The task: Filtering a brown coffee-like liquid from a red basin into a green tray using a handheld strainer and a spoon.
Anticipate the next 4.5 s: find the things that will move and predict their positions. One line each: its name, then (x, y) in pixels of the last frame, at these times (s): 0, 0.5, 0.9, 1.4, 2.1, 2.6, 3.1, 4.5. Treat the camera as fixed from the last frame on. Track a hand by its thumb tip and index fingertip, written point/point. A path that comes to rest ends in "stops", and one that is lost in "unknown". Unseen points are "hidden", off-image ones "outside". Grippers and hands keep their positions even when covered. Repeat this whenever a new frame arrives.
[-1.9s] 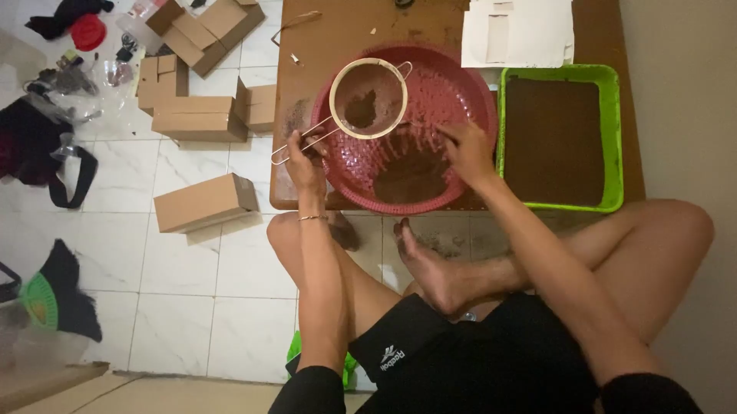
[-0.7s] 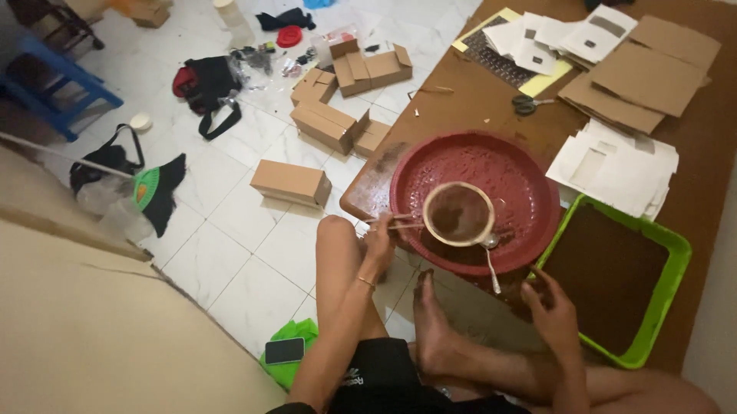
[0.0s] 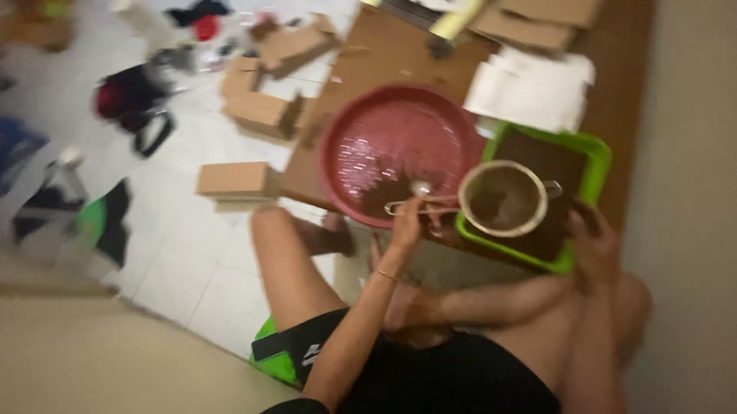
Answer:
metal mesh strainer: (503, 199) (512, 205) (514, 202) (521, 210) (533, 210) (530, 199) (526, 173) (551, 175)
left hand: (415, 197)/(435, 207) (434, 199)/(451, 222) (439, 194)/(459, 205) (446, 190)/(460, 217) (451, 196)/(472, 211) (450, 184)/(463, 195) (445, 161)/(458, 180) (470, 152)/(487, 168)
right hand: (573, 219)/(577, 202) (562, 211)/(570, 195) (561, 225)/(563, 209) (585, 235)/(589, 219) (572, 212)/(583, 181) (590, 202)/(582, 179) (584, 183)/(589, 157) (593, 180)/(600, 154)

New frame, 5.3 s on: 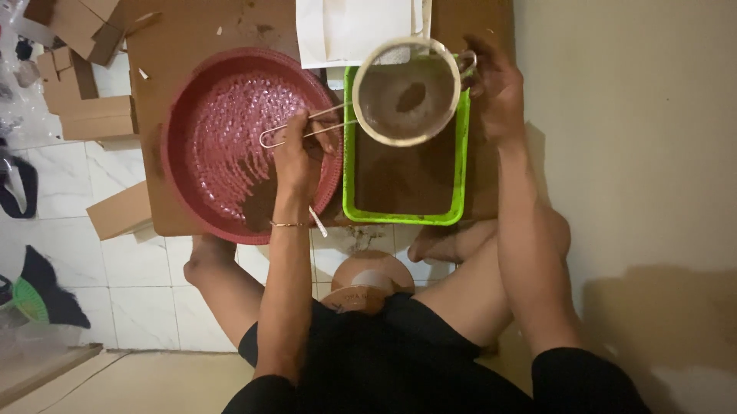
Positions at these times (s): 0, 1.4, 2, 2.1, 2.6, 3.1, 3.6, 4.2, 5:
metal mesh strainer: (407, 92) (434, 98) (428, 86) (431, 90) (423, 83) (405, 76) (405, 75) (407, 95) (270, 169)
left hand: (300, 111)/(325, 118) (325, 100)/(355, 114) (316, 87)/(350, 100) (318, 87)/(349, 104) (309, 80)/(336, 94) (296, 84)/(324, 100) (295, 84)/(331, 96) (296, 102)/(334, 118) (192, 221)/(228, 227)
right hand: (462, 79)/(469, 37) (485, 84)/(489, 40) (482, 82)/(493, 36) (472, 81)/(492, 36) (487, 76)/(492, 33) (473, 76)/(480, 38) (474, 77)/(471, 37) (458, 78)/(459, 41) (315, 226)/(340, 190)

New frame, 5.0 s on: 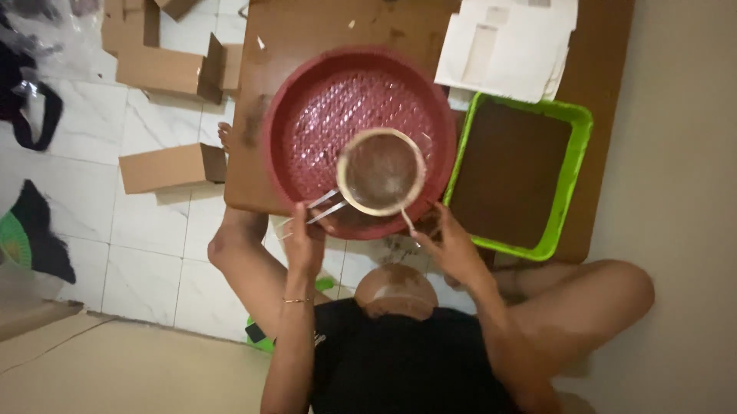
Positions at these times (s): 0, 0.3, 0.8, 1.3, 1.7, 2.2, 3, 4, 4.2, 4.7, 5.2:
metal mesh strainer: (380, 171) (301, 174) (311, 185) (323, 182) (336, 178) (337, 182) (321, 183) (313, 184) (317, 185) (297, 184) (309, 187)
metal spoon: (405, 216) (403, 208) (416, 178) (401, 205) (395, 187) (394, 186) (390, 191) (407, 190) (393, 213) (383, 207) (386, 202)
left hand: (291, 206)/(324, 218) (241, 220)/(240, 210) (251, 240)/(278, 228) (264, 232)/(291, 222) (275, 229)/(303, 218) (273, 232)/(303, 222) (262, 234)/(288, 224) (258, 234)/(285, 223) (257, 235)/(284, 224) (236, 231)/(237, 232) (228, 257)/(262, 243)
right hand: (410, 235)/(432, 204) (395, 230)/(434, 212) (438, 200)/(439, 192) (416, 223)/(416, 220) (417, 211)/(415, 199) (422, 206)/(416, 196) (416, 214)/(408, 201) (436, 208)/(428, 196) (416, 228)/(411, 221) (412, 223)/(406, 210) (422, 228)/(410, 208)

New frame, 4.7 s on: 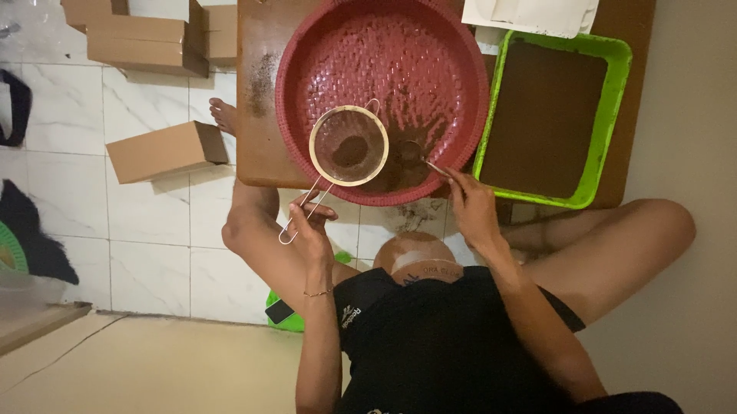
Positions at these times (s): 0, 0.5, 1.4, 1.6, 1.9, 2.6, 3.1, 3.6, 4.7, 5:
metal mesh strainer: (349, 145) (347, 149) (362, 144) (372, 135) (438, 101) (559, 59) (590, 42) (607, 36) (593, 43) (589, 37)
metal spoon: (431, 164) (434, 158) (449, 176) (448, 189) stops
left hand: (289, 202)/(287, 203) (271, 232)/(302, 214) (296, 203)/(322, 190) (296, 197)/(321, 183) (329, 144)/(376, 171) (438, 62)/(471, 87) (464, 33)/(490, 61) (488, 20)/(510, 44) (482, 15)/(504, 40) (481, 12)/(497, 47)
right hand: (452, 181)/(444, 168) (461, 185)/(450, 165) (445, 204)/(463, 167) (477, 193)/(479, 169) (547, 118)/(547, 79) (648, 39)/outside (679, 48)/outside (697, 54)/outside (691, 55)/(682, 3) (644, 47)/(645, 14)

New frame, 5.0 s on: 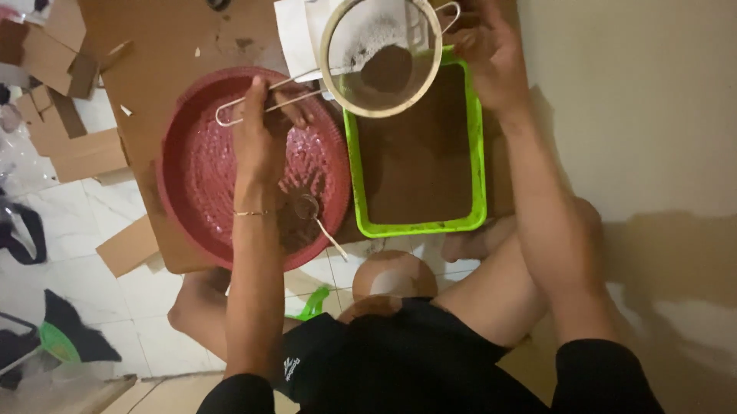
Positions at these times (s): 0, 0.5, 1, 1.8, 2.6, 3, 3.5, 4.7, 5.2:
metal mesh strainer: (380, 54) (380, 59) (393, 62) (372, 58) (391, 64) (400, 62) (399, 54) (405, 67) (403, 47)
left hand: (256, 77)/(297, 95) (260, 85)/(298, 116) (268, 85)/(309, 92) (245, 85)/(276, 99) (263, 71)/(304, 84) (268, 69)/(306, 83) (261, 61)/(304, 74) (265, 68)/(296, 91) (266, 62)/(308, 73)
right hand: (461, 35)/(461, 1) (456, 41)/outside (469, 40)/outside (460, 49)/(454, 1) (462, 60)/outside (476, 50)/(455, 8) (478, 42)/(460, 9) (483, 54)/(463, 11) (481, 50)/(474, 1)

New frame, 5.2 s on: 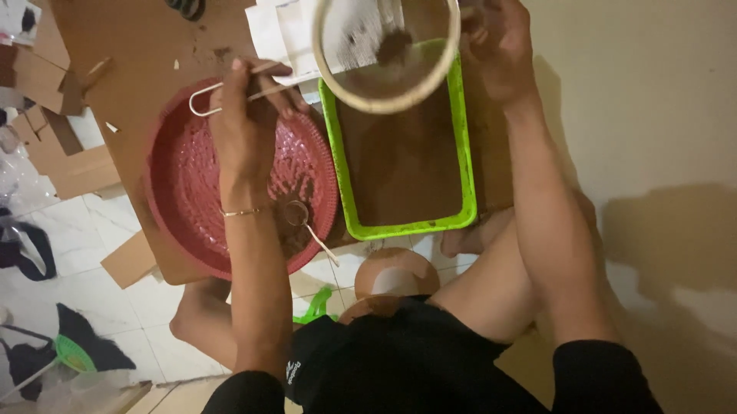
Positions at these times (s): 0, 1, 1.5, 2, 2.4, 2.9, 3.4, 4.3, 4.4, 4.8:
metal mesh strainer: (386, 38) (359, 57) (372, 78) (361, 122) (373, 143) (385, 154) (394, 162) stops
white paper pouch: (314, 38) (314, 38) (314, 38) (314, 38) (325, 22) (314, 11) (334, 54) outside outside outside
left hand: (241, 63)/(288, 71) (227, 87)/(266, 115) (236, 103)/(269, 109) (242, 144)/(277, 161) (264, 162)/(300, 180) (273, 166)/(310, 179) (284, 165)/(316, 175) (289, 165)/(323, 176) (290, 166)/(320, 177) (295, 166)/(323, 183)
right hand: (469, 36)/outside (443, 57)/outside (436, 62)/outside (412, 22)/(407, 5) (404, 20)/(412, 19) (399, 20)/(405, 6) (423, 55)/(417, 47) (449, 33)/(446, 15) (452, 32)/(450, 10) (440, 41)/(436, 47)

